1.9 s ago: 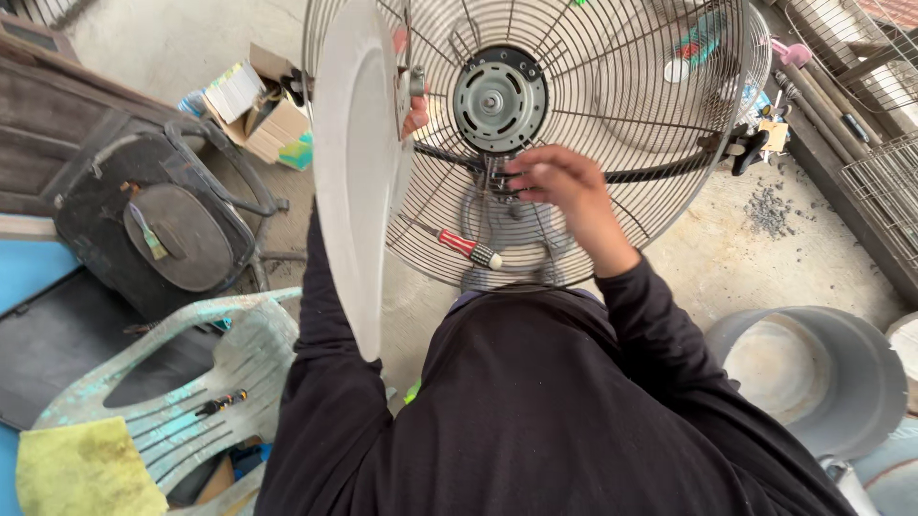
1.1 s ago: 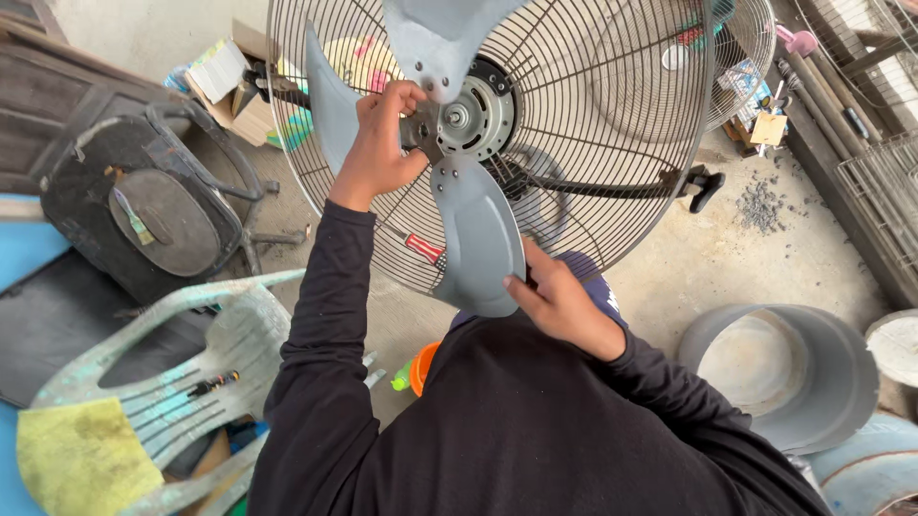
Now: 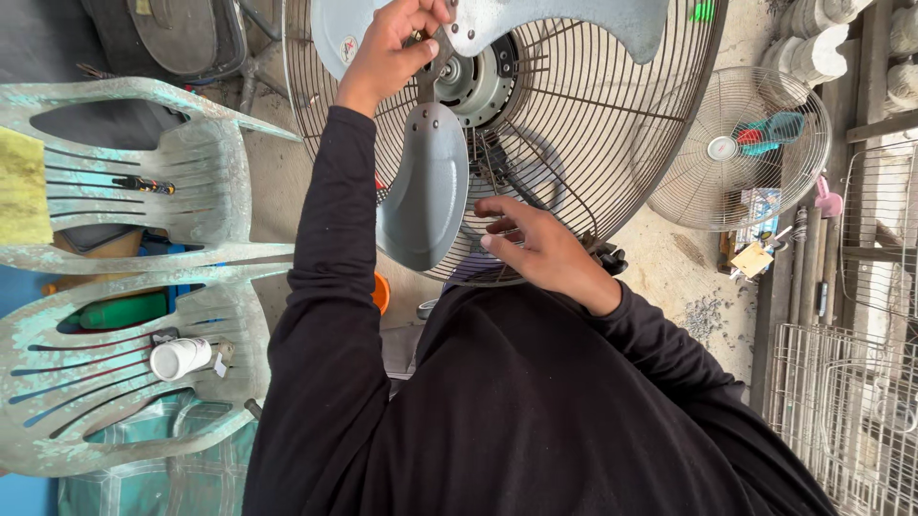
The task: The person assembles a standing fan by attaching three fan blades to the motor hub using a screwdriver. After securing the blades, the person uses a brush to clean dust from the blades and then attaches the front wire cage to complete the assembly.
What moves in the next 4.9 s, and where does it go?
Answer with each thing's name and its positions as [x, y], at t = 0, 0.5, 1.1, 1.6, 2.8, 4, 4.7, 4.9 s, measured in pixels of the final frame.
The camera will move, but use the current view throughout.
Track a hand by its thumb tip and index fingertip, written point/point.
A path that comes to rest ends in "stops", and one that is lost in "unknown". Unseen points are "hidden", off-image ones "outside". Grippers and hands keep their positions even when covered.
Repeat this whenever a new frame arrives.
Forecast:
left hand: [433, 47]/[441, 22] [425, 51]/[429, 26] [422, 23]/[417, 8] outside outside outside outside outside
right hand: [484, 242]/[478, 207] [465, 228]/[472, 202] [471, 225]/[484, 214] [465, 228]/[481, 219] [436, 66]/[436, 94] [473, 119]/[453, 120] [458, 138]/[463, 108] [461, 138]/[467, 109]

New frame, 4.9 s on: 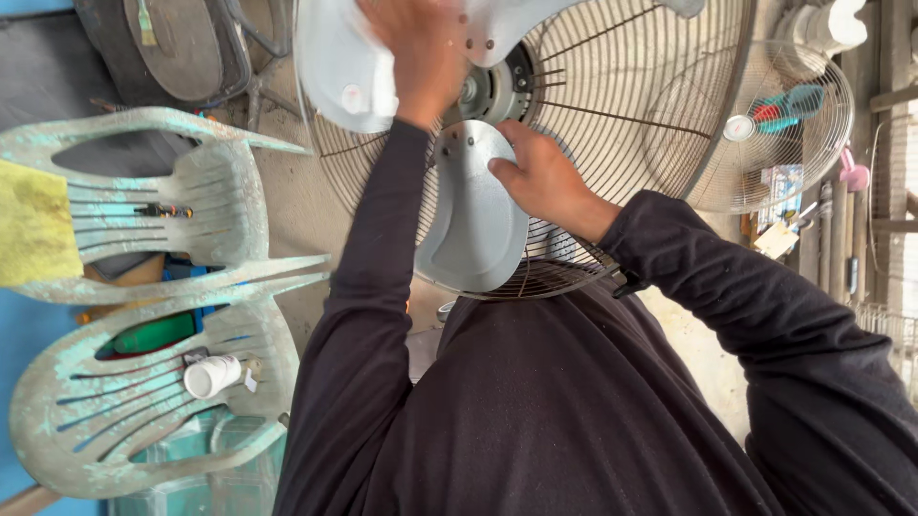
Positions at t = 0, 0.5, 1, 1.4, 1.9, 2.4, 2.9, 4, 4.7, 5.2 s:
grey three-blade fan propeller: [445, 86] [457, 90] [460, 96] [457, 94] [426, 86] [425, 92] [446, 109] [457, 97] [451, 93] [443, 111]
screwdriver with red flag-pattern handle: [396, 209] [396, 209] [396, 209] [396, 209] [396, 209] [396, 209] [396, 209] [371, 193] [518, 163] [512, 167]
left hand: outside [445, 38]/[450, 27] [461, 94]/[459, 73] [442, 97]/[438, 77] [405, 88]/[397, 75] [407, 93]/[399, 78] [440, 99]/[436, 79] [449, 99]/[449, 83] [438, 97]/[444, 72] [428, 112]/[435, 85]
right hand: [494, 162]/[495, 133] [499, 172]/[505, 145] [500, 177]/[505, 145] [497, 175]/[505, 140] [484, 160]/[490, 129] [492, 176]/[485, 122] [466, 197]/[456, 152] [391, 224]/[382, 212] [533, 207]/[542, 166] [527, 201]/[533, 158]

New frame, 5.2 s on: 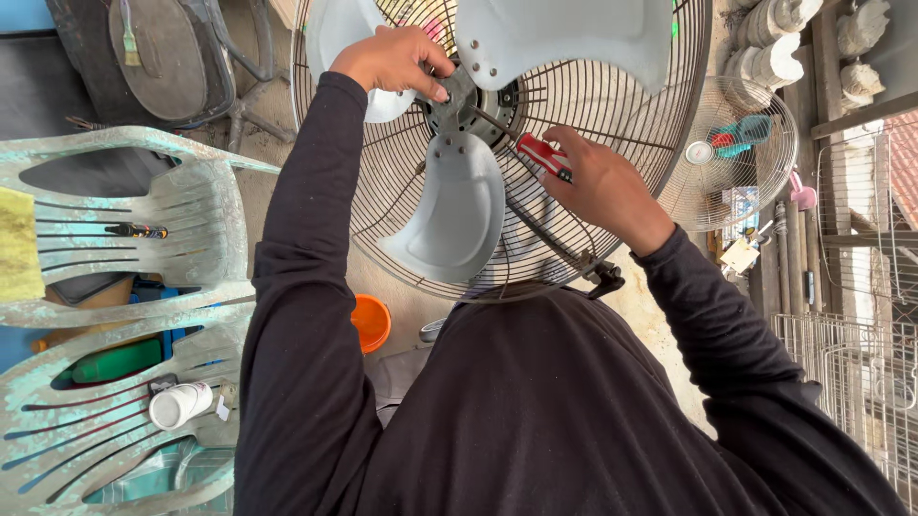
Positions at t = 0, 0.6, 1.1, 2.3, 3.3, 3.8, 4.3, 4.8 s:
right hand: [543, 177]/[549, 135] [543, 187]/[547, 146] [541, 182]/[545, 144] [540, 181]/[544, 144] [538, 176]/[535, 137] [537, 178]/[536, 138] [548, 187]/[557, 147] [575, 160]/[585, 136]

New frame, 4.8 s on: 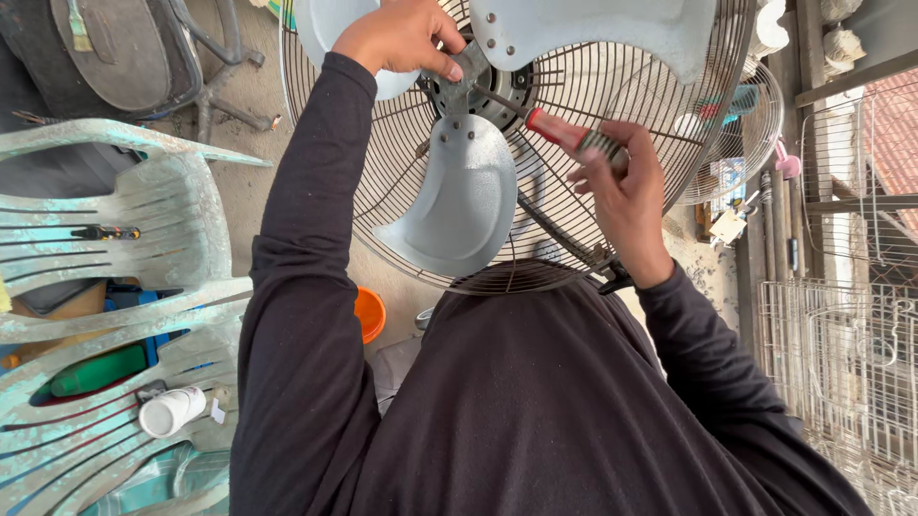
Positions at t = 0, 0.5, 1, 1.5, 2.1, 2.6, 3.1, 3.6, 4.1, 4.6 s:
screwdriver with red flag-pattern handle: [546, 125] [553, 110] [558, 107] [558, 101] [555, 101] [554, 104] [560, 113] [554, 114] [561, 112] [564, 108]
left hand: [455, 75]/[457, 48] [456, 75]/[458, 49] [459, 73]/[454, 56] [460, 73]/[453, 60] [462, 76]/[445, 62] [462, 77]/[454, 65] [465, 85]/[458, 66] stops
right hand: [596, 149]/[606, 123] [611, 122]/[632, 104] [622, 110]/[619, 106] [618, 118]/[625, 96] [614, 113]/[623, 118] [579, 140]/[611, 105] [593, 152]/[591, 118] [584, 135]/[596, 117] [595, 136]/[604, 127] [595, 146]/[606, 135]

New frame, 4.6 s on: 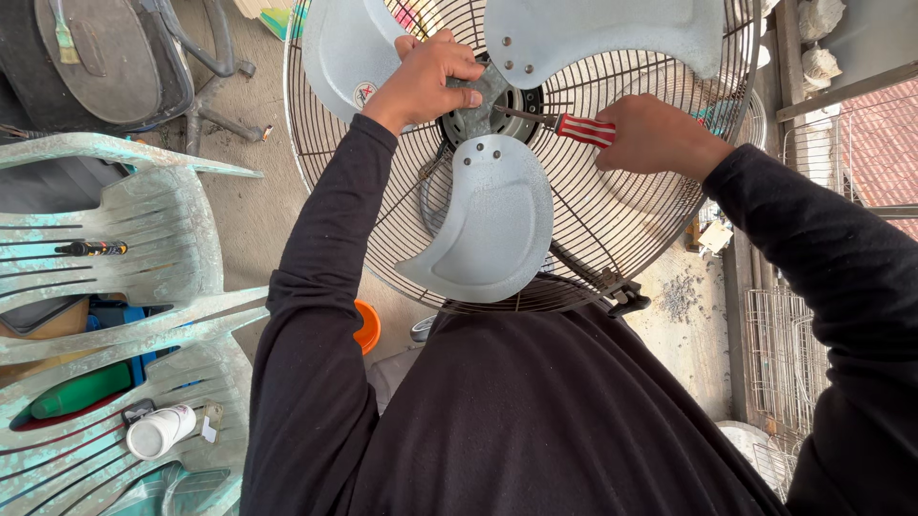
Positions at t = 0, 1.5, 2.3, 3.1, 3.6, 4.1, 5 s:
grey three-blade fan propeller: [482, 96] [499, 105] [507, 115] [512, 136] stops
screwdriver with red flag-pattern handle: [574, 128] [799, 200] [797, 172] [781, 207] [666, 205] [408, 211] [144, 256]
left hand: [481, 107]/[477, 87] [475, 162]/[476, 128] [530, 176]/[503, 121] [430, 231]/[390, 201] [426, 252]/[388, 209] [348, 299]/[296, 258] [93, 320]/[69, 318]
right hand: [604, 165]/[614, 154] [724, 197]/[743, 191] [726, 183]/[737, 195] [716, 215]/[753, 204] [609, 225]/[622, 226] [342, 282]/[347, 287] [95, 306]/[99, 296]

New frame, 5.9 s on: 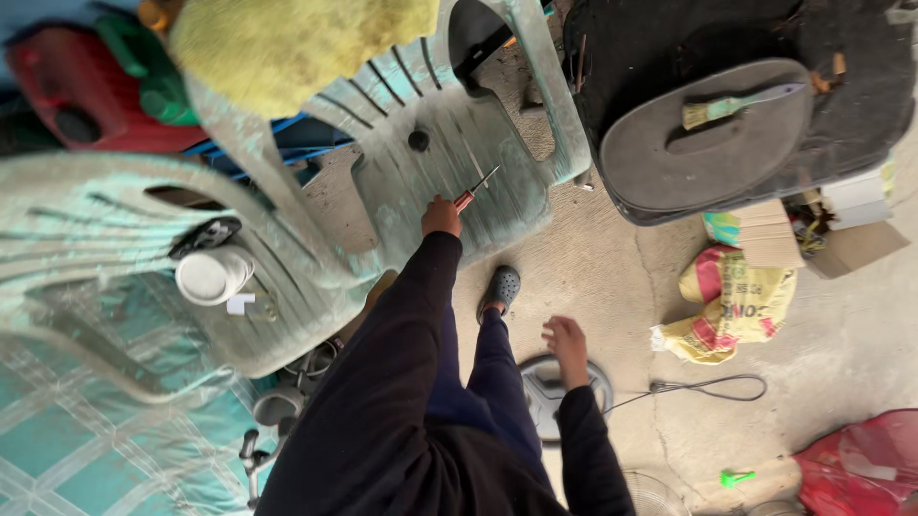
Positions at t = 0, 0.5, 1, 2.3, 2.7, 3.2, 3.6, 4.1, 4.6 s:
screwdriver with red flag-pattern handle: [470, 193] [455, 193] [396, 225] [396, 225] [396, 225] [396, 225] [396, 225] hidden hidden
green and purple paintbrush: [734, 105] [734, 105] [734, 105] [734, 105] [734, 105] [656, 77] [738, 183] outside outside
left hand: [454, 213]/[448, 208] [453, 209]/[459, 183] [585, 329]/[589, 338] outside/[715, 505] [612, 283]/[603, 270] [600, 112]/[598, 88] [661, 201]/[663, 196] outside/[716, 514] outside
right hand: [550, 319]/[547, 315] [500, 372]/[497, 370] [575, 382]/[588, 360] outside [621, 443]/[633, 428] [572, 390]/[575, 381] [607, 372]/[605, 363] outside outside

